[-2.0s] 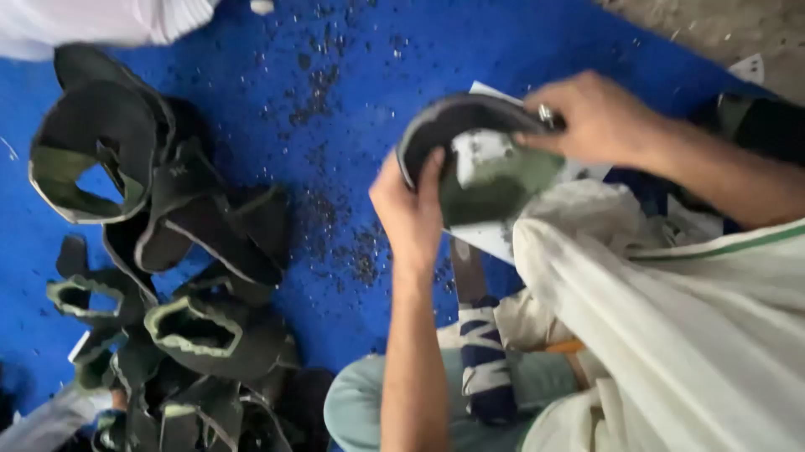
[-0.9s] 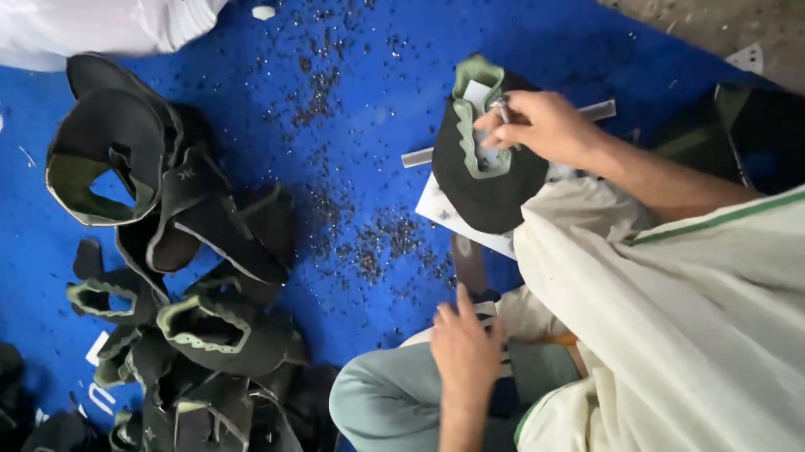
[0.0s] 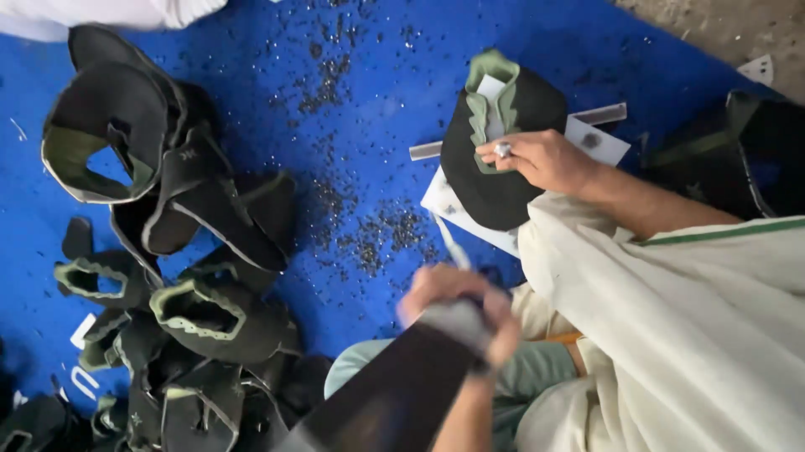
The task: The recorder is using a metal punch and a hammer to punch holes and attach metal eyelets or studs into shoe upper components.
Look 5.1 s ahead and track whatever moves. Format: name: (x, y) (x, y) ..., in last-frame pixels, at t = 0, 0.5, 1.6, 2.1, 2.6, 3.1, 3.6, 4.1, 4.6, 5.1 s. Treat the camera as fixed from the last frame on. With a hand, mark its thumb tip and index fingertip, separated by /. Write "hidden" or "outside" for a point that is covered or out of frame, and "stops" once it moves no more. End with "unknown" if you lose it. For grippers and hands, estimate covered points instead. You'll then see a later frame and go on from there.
small metal hole punch: (502, 151) (497, 113) (507, 88) (489, 101) (481, 90) (463, 136) (475, 134) (467, 128) (458, 121) (450, 115)
flat metal striking bar with cloth-wrapped handle: (421, 370) (395, 259) (463, 215) (481, 200) (447, 241) (357, 292) (447, 231) (458, 206) (463, 198) (434, 196)
left hand: (504, 309)/(477, 289) (472, 314)/(422, 298) (496, 257)/(470, 248) (508, 242)/(480, 231) (480, 220)/(464, 222) (457, 308)/(406, 308) (484, 262)/(463, 255) (490, 247)/(464, 248) (487, 232)/(457, 230) (475, 208)/(450, 212)
right hand: (502, 153)/(482, 144) (488, 113)/(484, 118) (492, 85)/(486, 93) (482, 108)/(476, 100) (474, 100)/(469, 91) (454, 130)/(449, 134) (466, 144)/(461, 145) (464, 144)/(460, 141) (462, 130)/(454, 124) (455, 109)/(452, 108)

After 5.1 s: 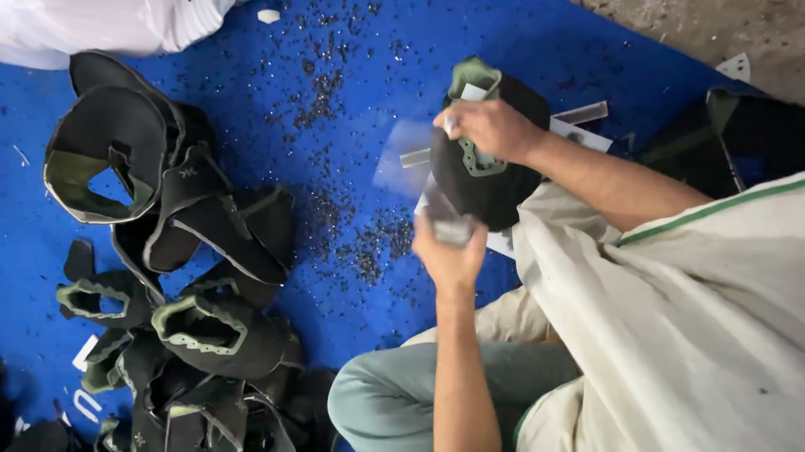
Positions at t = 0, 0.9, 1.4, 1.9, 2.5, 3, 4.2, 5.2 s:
small metal hole punch: (450, 124) (530, 129) (488, 241) (497, 239) (489, 257) (492, 258) hidden hidden
flat metal striking bar with cloth-wrapped handle: (435, 203) (470, 313) (473, 306) stops
black shoe upper with green trim: (487, 148) (487, 148) (463, 118) (266, 69) (266, 69) (266, 69) hidden hidden
left hand: (475, 216)/(451, 219) (498, 347)/(451, 328) (427, 136)/(425, 133) (410, 152)/(398, 121) (443, 223)/(438, 208) (441, 227)/(436, 216) (536, 253)/(531, 225) (483, 228)/(474, 212)
right hand: (456, 119)/(453, 118) (531, 120)/(526, 127) (493, 255)/(498, 265) (496, 264)/(505, 275) (493, 269)/(507, 272) (498, 274)/(512, 277) unknown

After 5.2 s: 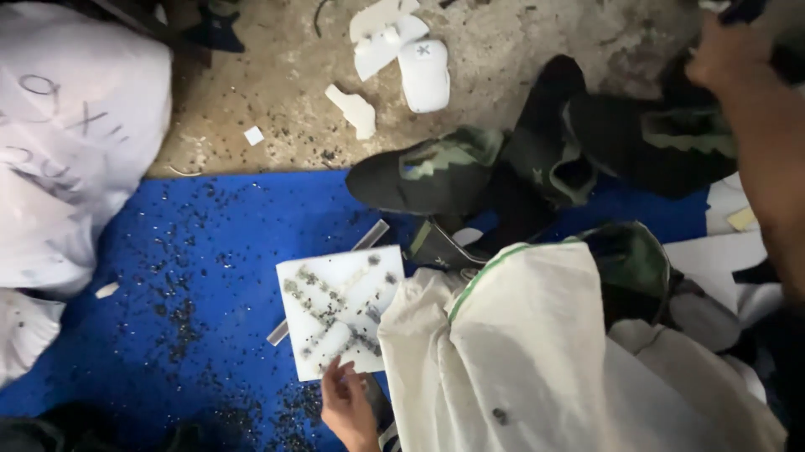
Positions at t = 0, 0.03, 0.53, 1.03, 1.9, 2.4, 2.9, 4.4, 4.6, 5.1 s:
small metal hole punch: hidden hidden hidden hidden (425, 133) (619, 257) hidden (282, 243) (270, 236) (286, 254)
black shoe upper with green trim: (619, 270) (619, 270) (619, 270) (619, 270) (619, 270) (619, 270) (584, 292) (212, 313) (213, 282) (290, 316)
black shoe upper with green trim: hidden hidden hidden (575, 38) (424, 82) (417, 119) stops
black shoe upper with green trim: (654, 138) (654, 138) (645, 194) (617, 198) (617, 198) (617, 198) (617, 198) hidden hidden hidden
left hand: (348, 372)/(336, 363) (350, 376)/(336, 367) (362, 385)/(333, 373) (364, 396)/(332, 384) (380, 427)/(355, 405) unknown
right hand: (684, 66)/(694, 13) (678, 73)/(685, 25) (572, 120)/(573, 131) (596, 41)/(590, 36) (420, 137)/(420, 147) (600, 259)/(581, 250) (565, 280)/(536, 275) (277, 265)/(280, 250) (273, 238)/(238, 253) (380, 301)/(346, 298)

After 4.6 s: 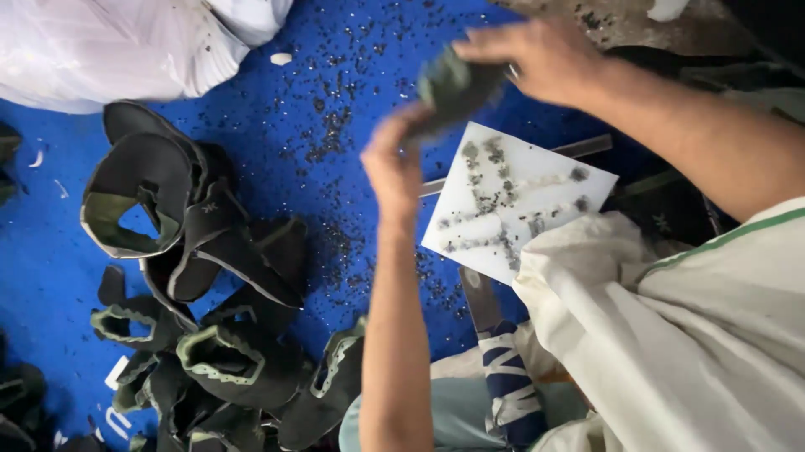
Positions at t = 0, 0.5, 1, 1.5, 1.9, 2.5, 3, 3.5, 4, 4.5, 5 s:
small metal hole punch: (513, 70) (511, 104) (510, 133) (509, 160) (492, 171) (484, 158) (477, 146) (481, 129) (482, 101) (482, 95) (477, 125)
flat metal striking bar with cloth-wrapped handle: (499, 352) (499, 352) (499, 352) (499, 352) (490, 352) (471, 264) (326, 418) (369, 262) (408, 238) (438, 245) (461, 238)
black shoe upper with green trim: (453, 90) (481, 179) (484, 177) (476, 181) stops
left hand: (418, 144)/(423, 122) (488, 261)/(497, 226) (504, 260)/(496, 222) (507, 356)/(468, 318) (519, 365)/(471, 321) (499, 300)/(472, 292) (442, 363)/(377, 355) (467, 299)/(434, 297) (479, 282)/(446, 279) (485, 281)/(455, 273) (489, 271)/(462, 265)
right hand: (510, 75)/(467, 69) (556, 219)/(520, 192) (531, 204)/(523, 192) (499, 166)/(484, 157) (490, 178)/(482, 173) (494, 190)/(471, 185) (472, 150)/(470, 159) (473, 136)/(466, 140) (477, 105)/(471, 114) (473, 101)/(471, 108) (477, 117)/(469, 111)

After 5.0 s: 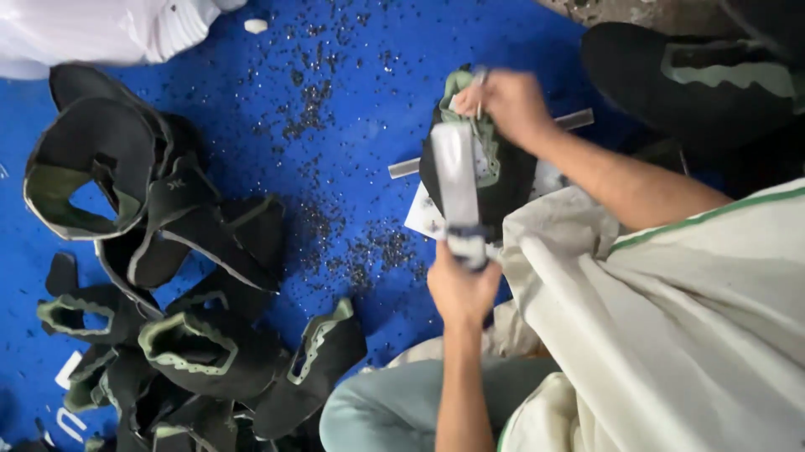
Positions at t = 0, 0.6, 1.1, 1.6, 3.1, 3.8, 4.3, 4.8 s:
small metal hole punch: (481, 94) (458, 137) (460, 118) (453, 103) (467, 93) (691, 11) (616, 73) (542, 136)
flat metal striking bar with cloth-wrapped handle: (462, 211) (382, 409) (356, 378) (315, 328) (449, 229) (487, 337) stops
black shoe upper with green trim: (484, 153) (484, 153) (484, 153) (484, 153) (484, 153) (459, 172) hidden hidden
black shoe upper with green trim: hidden hidden hidden hidden hidden outside outside (468, 211)
left hand: (488, 247)/(460, 240) (455, 365)/(392, 348) (474, 294)/(427, 299) (462, 279)/(420, 287) (483, 259)/(460, 255) (414, 188)/(400, 186) (393, 254)/(375, 240) (412, 216)/(391, 203)
right hand: (481, 85)/(473, 78) (452, 151)/(448, 151) (452, 122)/(448, 126) (444, 97)/(442, 106) (457, 89)/(451, 91) (654, 30)/(653, 4) outside (534, 143)/(506, 146)

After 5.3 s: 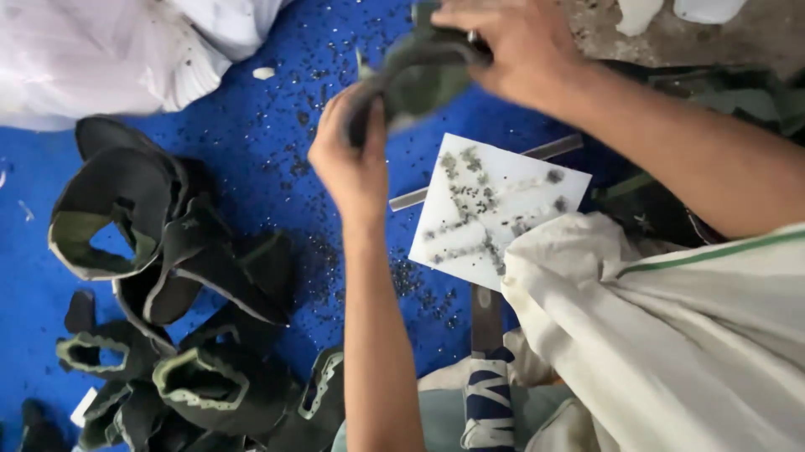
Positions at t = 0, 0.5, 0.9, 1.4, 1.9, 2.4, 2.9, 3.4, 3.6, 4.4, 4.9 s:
small metal hole punch: (474, 39) (492, 110) (502, 150) (487, 175) (483, 185) (489, 146) (480, 152) (472, 157) (485, 148) (475, 128) (494, 135)
flat metal striking bar with cloth-wrapped handle: (488, 370) (488, 370) (488, 370) (488, 358) (402, 428) (424, 289) (479, 247) (431, 344) (454, 235) (360, 382) (429, 284)
black shoe upper with green trim: (413, 78) (471, 185) stops
left hand: (374, 104)/(368, 83) (468, 266)/(489, 230) (493, 309)/(484, 276) (508, 386)/(463, 339) (480, 352)/(400, 315) (481, 324)/(456, 322) (501, 290)/(479, 280) (485, 273)/(454, 276) (494, 277)/(470, 272) (461, 279)/(404, 278) (473, 307)/(444, 306)
right hand: (472, 62)/(448, 24) (542, 225)/(509, 203) (501, 164)/(491, 161) (481, 181)/(476, 181) (488, 191)/(470, 187) (484, 153)/(479, 160) (488, 188)/(477, 182) (477, 165)/(468, 166) (475, 150)/(474, 153) (465, 122)/(461, 132) (489, 119)/(479, 126)

